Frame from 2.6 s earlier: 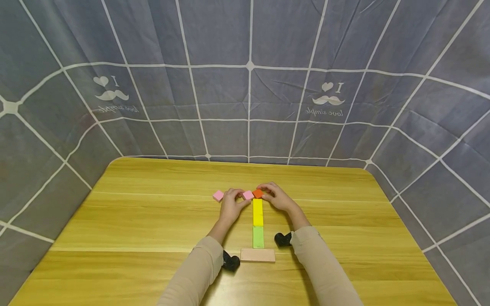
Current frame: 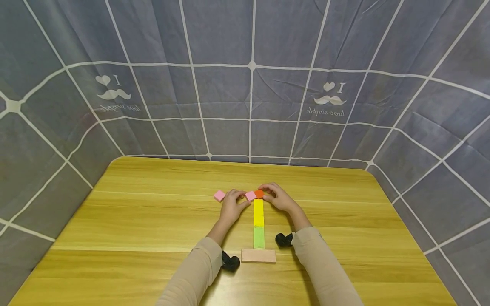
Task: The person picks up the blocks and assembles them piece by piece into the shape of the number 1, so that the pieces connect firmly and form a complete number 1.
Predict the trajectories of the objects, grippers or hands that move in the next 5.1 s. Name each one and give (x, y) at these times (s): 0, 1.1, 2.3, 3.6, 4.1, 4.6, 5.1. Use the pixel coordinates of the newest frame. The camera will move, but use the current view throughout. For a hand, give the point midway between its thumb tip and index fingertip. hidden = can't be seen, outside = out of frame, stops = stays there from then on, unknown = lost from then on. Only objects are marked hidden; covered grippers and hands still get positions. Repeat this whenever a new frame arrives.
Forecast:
small pink square block: (220, 196) (220, 196) (220, 196) (220, 195) (222, 195) (233, 197) (241, 199)
left hand: (246, 198) (239, 190) (217, 196) (216, 197) (218, 197) (230, 199) (237, 201)

